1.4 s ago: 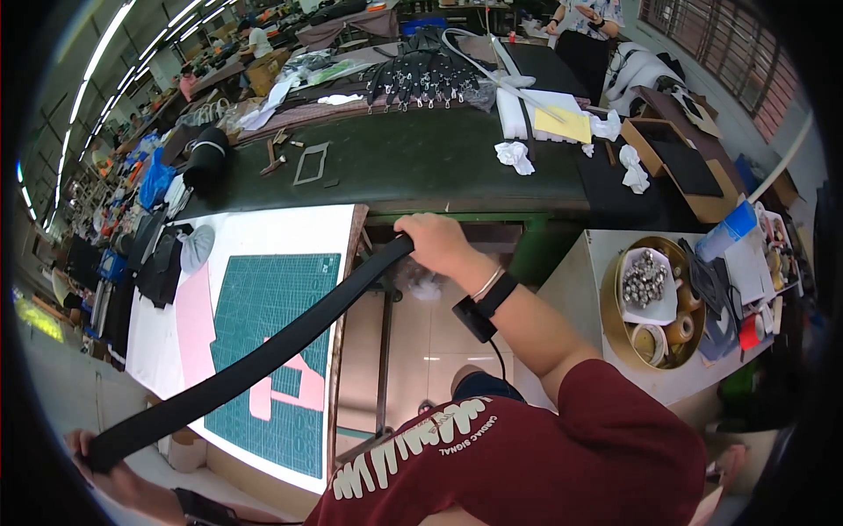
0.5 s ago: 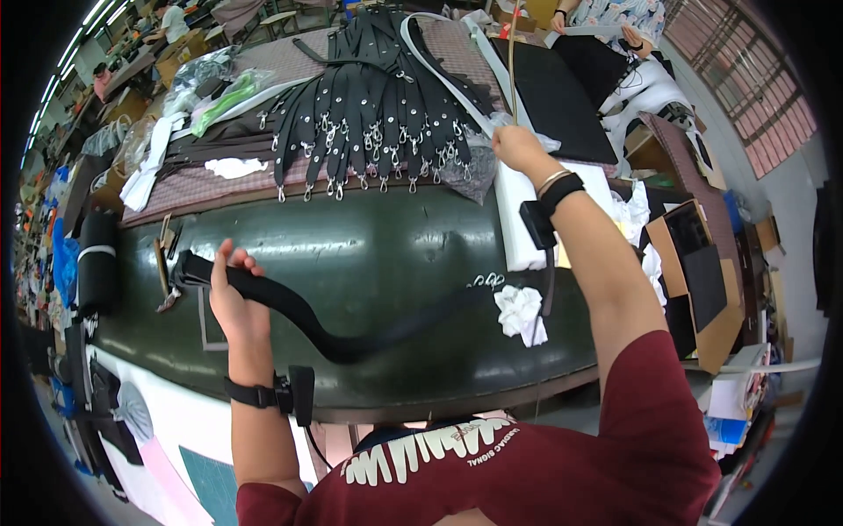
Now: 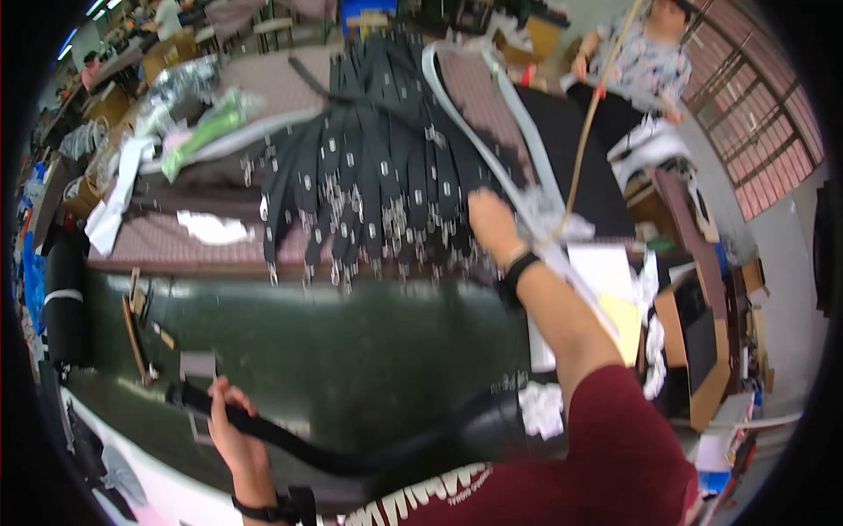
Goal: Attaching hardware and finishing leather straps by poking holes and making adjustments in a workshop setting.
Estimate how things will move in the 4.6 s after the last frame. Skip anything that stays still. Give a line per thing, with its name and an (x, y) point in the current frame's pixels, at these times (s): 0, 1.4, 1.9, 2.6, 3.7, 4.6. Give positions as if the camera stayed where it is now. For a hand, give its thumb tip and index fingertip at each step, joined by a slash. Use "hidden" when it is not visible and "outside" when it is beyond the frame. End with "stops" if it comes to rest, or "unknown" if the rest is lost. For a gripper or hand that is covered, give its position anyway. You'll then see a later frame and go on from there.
bundle of black straps: (336, 463) (329, 440) (331, 440) (325, 438) (331, 452) (335, 450)
left hand: (212, 391)/(222, 381) (279, 335)/(291, 325) (300, 341)/(307, 332) (303, 343)/(310, 334) (260, 342)/(271, 334) (284, 346)/(292, 337)
right hand: (476, 209)/(474, 206) (432, 141)/(438, 120) (392, 172)/(391, 164) (388, 179)/(387, 173) (368, 233)/(370, 225) (406, 200)/(408, 187)

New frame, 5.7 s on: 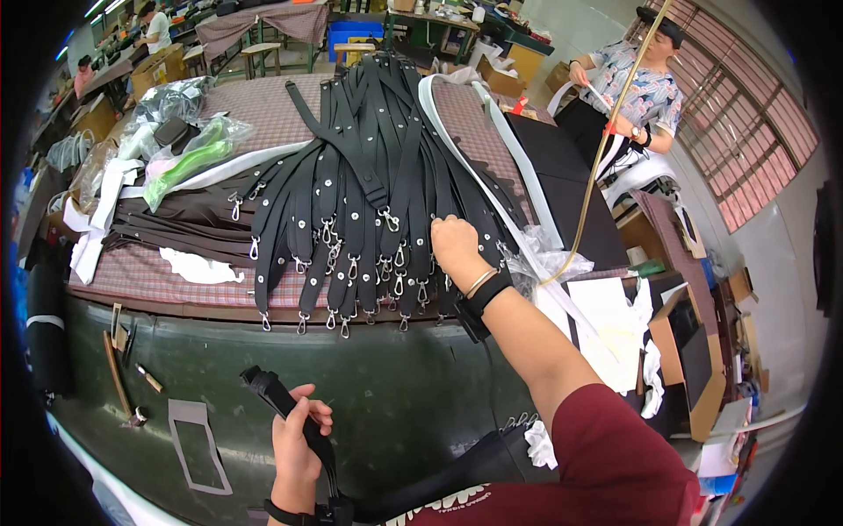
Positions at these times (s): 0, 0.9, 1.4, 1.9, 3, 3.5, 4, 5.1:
bundle of black straps: (356, 506) outside hidden hidden hidden hidden hidden hidden
right hand: (438, 229)/(441, 231) outside unknown

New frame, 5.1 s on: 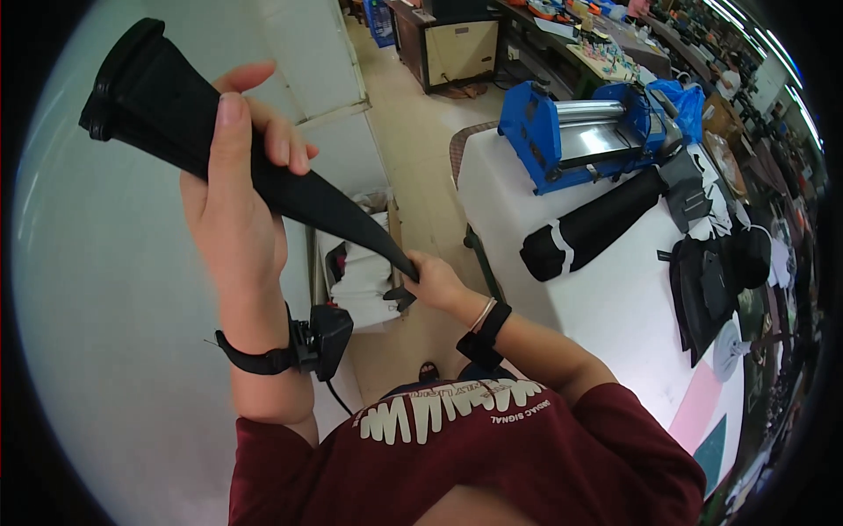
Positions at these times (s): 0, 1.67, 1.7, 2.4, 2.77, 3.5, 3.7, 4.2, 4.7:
bundle of black straps: (349, 221) (465, 44) (464, 41) outside outside outside stops
left hand: (229, 93)/(271, 72) (462, 9)/(462, 10) (462, 8)/(461, 9) outside outside outside stops
right hand: (407, 282)/(404, 264) (469, 61)/(467, 69) (469, 60)/(467, 68) outside/(398, 5) outside outside outside outside outside

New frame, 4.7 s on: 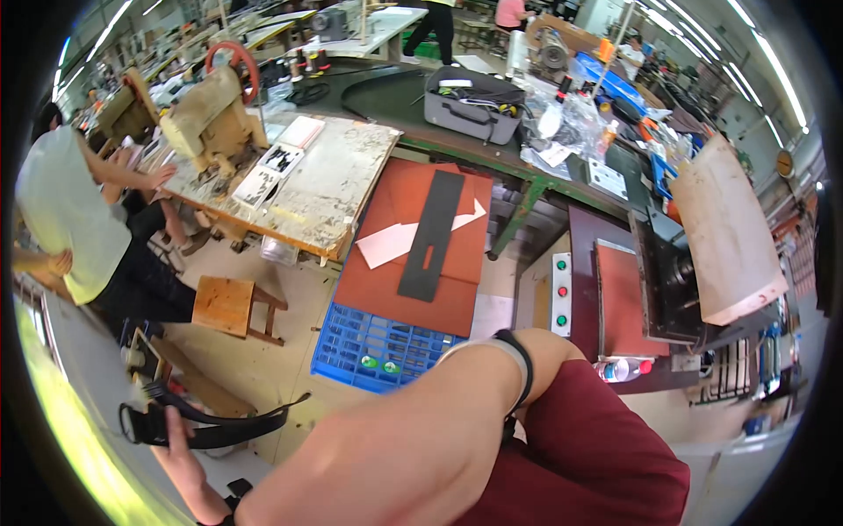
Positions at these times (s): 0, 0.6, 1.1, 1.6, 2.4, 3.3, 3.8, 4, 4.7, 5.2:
bundle of black straps: (217, 429) (135, 309) (170, 269) (178, 262) (173, 246) (173, 263) (177, 268) (170, 252) (148, 244) (155, 237)
thin metal awl: hidden hidden (299, 198) (306, 200) (190, 246) (192, 274) (200, 276) (190, 260) (183, 250) (194, 257)
left hand: (174, 417)/(178, 413) (122, 286)/(130, 281) (171, 266)/(172, 261) (183, 254)/(186, 254) (177, 243)/(178, 238) (174, 269)/(173, 253) (174, 273)/(173, 259) (174, 254)/(172, 240) (156, 234)/(150, 226) (159, 252)/(150, 241)
right hand: outside (285, 238)/(286, 234) (330, 213)/(337, 212) (290, 212)/(294, 209) (180, 249)/(174, 235) (181, 274)/(185, 270) (190, 272)/(191, 264) (181, 259)/(175, 263) (168, 251)/(168, 240) (186, 263)/(184, 264)

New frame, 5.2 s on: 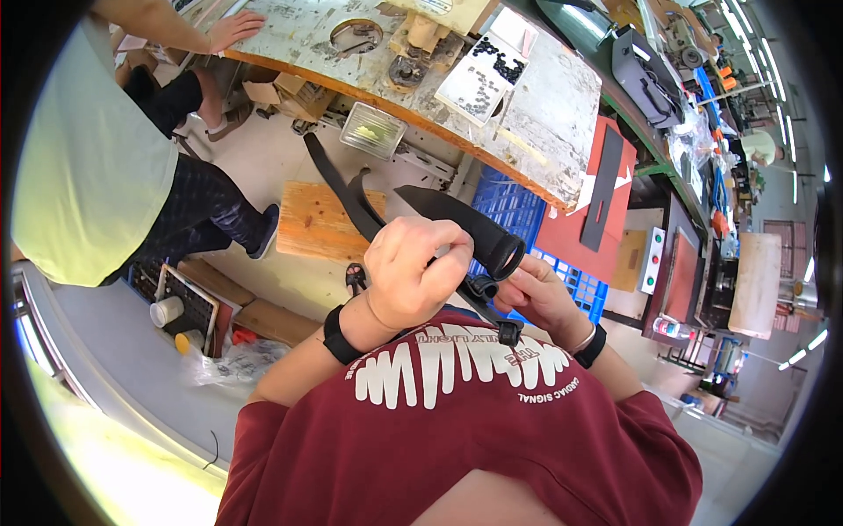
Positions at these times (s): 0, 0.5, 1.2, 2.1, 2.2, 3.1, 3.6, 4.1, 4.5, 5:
bundle of black straps: (441, 224) (445, 257) (424, 222) (435, 206) (434, 204) (425, 194) (439, 206) (444, 199) (501, 213) (522, 233)
thin metal awl: (489, 241) (495, 247) (505, 228) (488, 227) (489, 226) (477, 227) (498, 243) (485, 213) (521, 234) hidden
left hand: (459, 259)/(466, 249) (455, 259)/(456, 233) (426, 184)/(425, 184) (443, 197)/(442, 192) (438, 203)/(431, 201) (430, 191)/(429, 174) (452, 203)/(447, 187) (449, 200)/(451, 179) (508, 230)/(514, 189) (517, 238)/(535, 203)
right hand: (515, 270)/(492, 265) (522, 255)/(506, 249) (530, 267)/(528, 243) (509, 271)/(509, 236) (516, 272)/(512, 234) (501, 249)/(469, 237) (522, 265)/(485, 264) (502, 251)/(505, 226) (528, 253)/(499, 251) (531, 243)/(517, 251)

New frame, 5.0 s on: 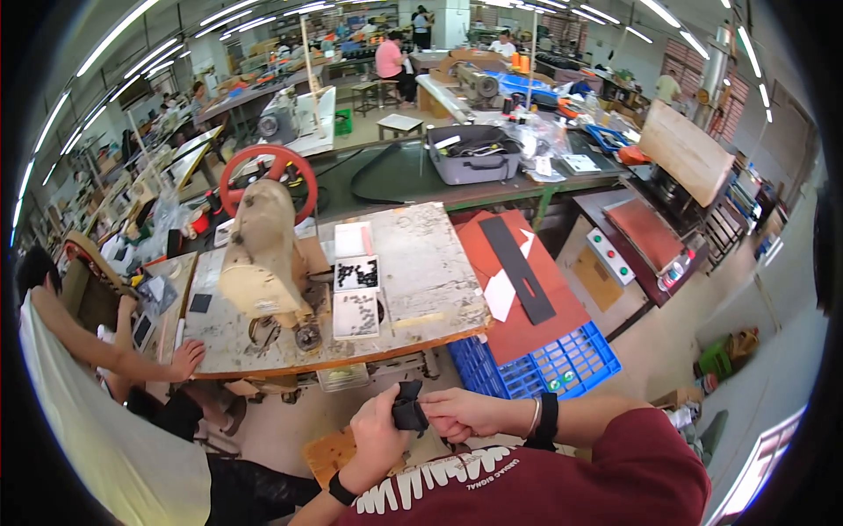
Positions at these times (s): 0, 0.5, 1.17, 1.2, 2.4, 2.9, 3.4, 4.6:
bundle of black straps: (408, 409) (400, 414) (379, 408) (378, 408) (376, 407) (284, 410) (302, 411) (358, 415)
thin metal awl: hidden hidden (391, 406) (390, 406) (351, 385) (390, 371) (328, 368) hidden
left hand: (412, 412)/(396, 389) (393, 414)/(388, 393) (385, 420)/(383, 410) (385, 421)/(384, 411) (364, 407)/(356, 396) (265, 389)/(268, 399) (301, 393)/(301, 394) (346, 417)/(336, 402)
right hand: (420, 409)/(419, 419) (401, 403)/(401, 408) (420, 410)/(404, 417) (422, 412)/(404, 418) (380, 400)/(379, 406) (394, 382)/(389, 382) (350, 383)/(343, 372) (364, 412)/(359, 415)

